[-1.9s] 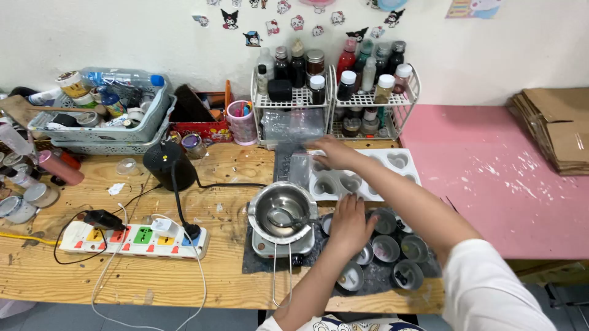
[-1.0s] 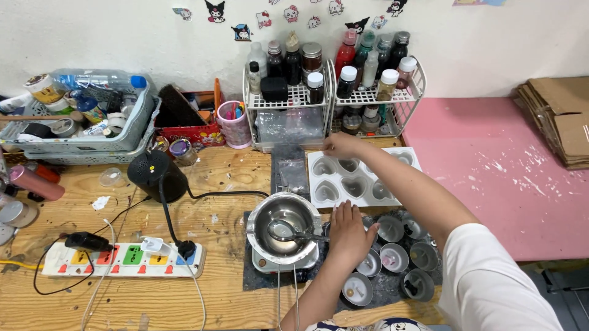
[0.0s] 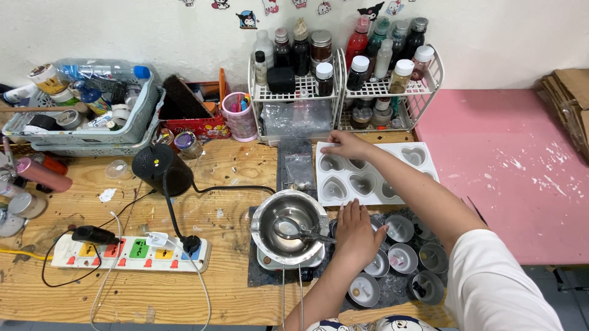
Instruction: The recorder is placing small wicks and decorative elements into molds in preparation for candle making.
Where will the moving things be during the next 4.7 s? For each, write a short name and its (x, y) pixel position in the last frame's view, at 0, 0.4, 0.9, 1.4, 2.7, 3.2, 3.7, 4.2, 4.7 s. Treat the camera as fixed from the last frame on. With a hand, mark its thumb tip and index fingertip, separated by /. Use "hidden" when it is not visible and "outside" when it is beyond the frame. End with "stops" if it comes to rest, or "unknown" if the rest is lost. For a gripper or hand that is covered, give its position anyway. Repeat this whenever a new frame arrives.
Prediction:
white silicone heart mold: (375, 174) (377, 173) (380, 178) (380, 178) (380, 178) (380, 178) (382, 186) stops
left hand: (385, 227)/(360, 205) (385, 227)/(360, 205) (385, 227)/(359, 206) (386, 228)/(360, 206) (302, 145)/(306, 145) (325, 160)/(324, 161) (322, 159)/(319, 160) stops
right hand: (323, 151)/(331, 147) (328, 145)/(331, 140) (321, 153)/(322, 146) (327, 165)/(323, 163) (330, 161)/(335, 154) (335, 157)/(336, 150) (332, 167)/(332, 162) (335, 173)/(327, 168) (327, 182)/(330, 173)

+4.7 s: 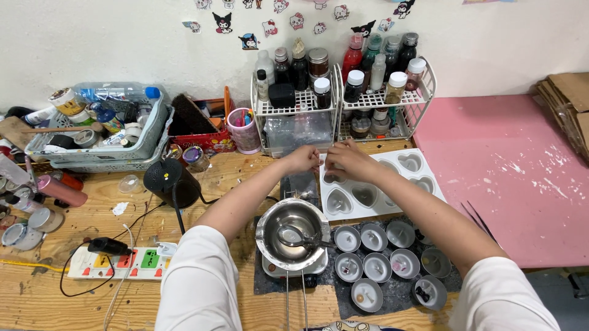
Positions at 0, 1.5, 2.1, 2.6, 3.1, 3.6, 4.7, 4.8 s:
left hand: (323, 162)/(319, 162) (322, 169)/(319, 165) (321, 168)/(319, 164) (319, 169)/(317, 165) (320, 169)/(317, 164) (318, 170)/(316, 166) (361, 159)/(353, 144) (389, 193)/(377, 172)
right hand: (327, 177)/(330, 168) (428, 170)/(431, 173) (419, 153)/(422, 148) (438, 150)/(438, 148) (438, 150)/(436, 147) (444, 150)/(442, 148) (432, 211)/(428, 205) (435, 211)/(429, 206)

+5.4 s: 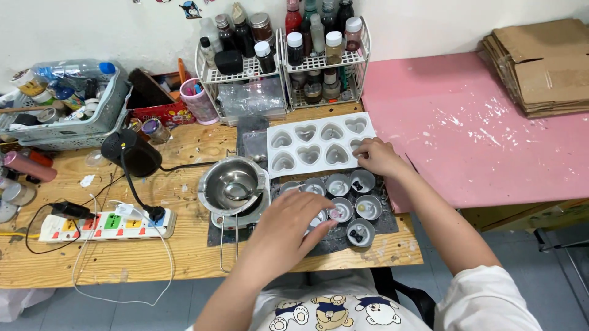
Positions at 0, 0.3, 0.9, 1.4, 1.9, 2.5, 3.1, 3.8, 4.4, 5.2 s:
left hand: (333, 224)/(328, 206) (347, 200)/(340, 191) (344, 169)/(348, 162) (347, 164)/(354, 158) (351, 163)/(352, 161) (351, 164)/(353, 161) (329, 187)/(334, 174) (319, 205)/(323, 192) (323, 175)/(317, 154) (320, 173)/(319, 161)
right hand: (360, 160)/(355, 155) (363, 161)/(355, 153) (366, 162)/(363, 160) (372, 162)/(368, 158) (366, 168)/(364, 163) (364, 167)/(363, 162) (399, 170)/(405, 162) (363, 165)/(364, 161) (254, 171)/(245, 165) (410, 180)/(420, 174)

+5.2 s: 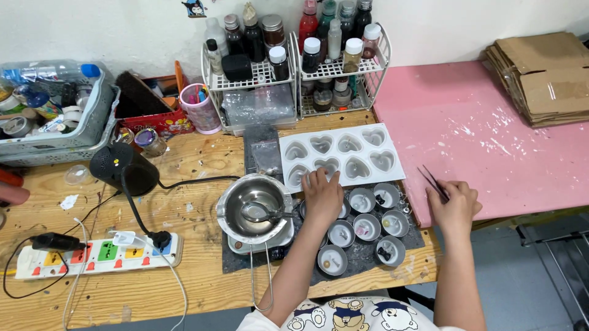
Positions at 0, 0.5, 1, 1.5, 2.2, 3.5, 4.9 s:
metal tweezers: (434, 184) (433, 184) (435, 182) (445, 177) (435, 217) (380, 161) (329, 142)
left hand: (339, 187)/(336, 174) (352, 175)/(335, 169) (335, 172)/(333, 170) (350, 174)/(351, 174) (359, 203)/(360, 198) (353, 203)/(350, 189) (356, 205)/(341, 184)
right hand: (429, 192)/(438, 185) (430, 188)/(436, 185) (433, 188)/(438, 184) (442, 186)/(444, 182) (427, 217)/(426, 209) (379, 162)/(381, 162) (328, 147)/(330, 141)

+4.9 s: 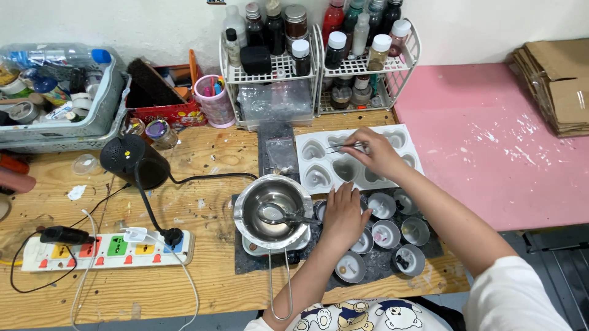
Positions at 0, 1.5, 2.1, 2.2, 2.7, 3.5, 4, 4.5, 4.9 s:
metal tweezers: (348, 146) (379, 130) (410, 214) (405, 212) (403, 204) (408, 211) (406, 209) (434, 214) (466, 234)
left hand: (370, 212)/(355, 189) (369, 208)/(360, 188) (373, 212)/(373, 196) (378, 216)/(376, 194) (379, 219)/(377, 195) (372, 211)/(376, 203) (371, 212)/(376, 205) (372, 209)/(376, 202) (377, 206)/(377, 202)
right hand: (344, 150)/(347, 145) (381, 132)/(384, 129) (407, 213)/(415, 212) (402, 209)/(410, 211) (402, 202)/(409, 203) (405, 211)/(410, 206) (404, 208)/(405, 205) (434, 215)/(440, 212) (462, 233)/(472, 231)

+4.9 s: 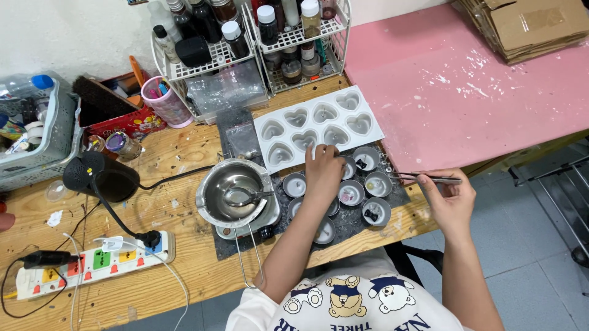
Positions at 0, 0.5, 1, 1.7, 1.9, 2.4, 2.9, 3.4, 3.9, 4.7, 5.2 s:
metal tweezers: (426, 177) (412, 188) (406, 184) (407, 188) (405, 186) (407, 190) (407, 191) (397, 197) (413, 201) (409, 207) (409, 209)
left hand: (342, 171)/(342, 167) (341, 168)/(341, 167) (354, 169)/(356, 156) (372, 184)/(373, 176) (373, 181)/(374, 176) (373, 185)/(375, 180) (372, 186)/(372, 181) (373, 186)/(373, 182) (373, 186)/(372, 184) (368, 189)/(374, 182) (367, 204)/(374, 196)
right hand: (422, 178)/(431, 174) (409, 187)/(419, 185) (403, 183)/(413, 184) (407, 188)/(414, 186) (402, 186)/(410, 185) (406, 191)/(413, 189) (404, 193)/(413, 189) (399, 202)/(400, 198) (404, 202)/(412, 199) (406, 207)/(414, 205) (408, 209)/(414, 207)

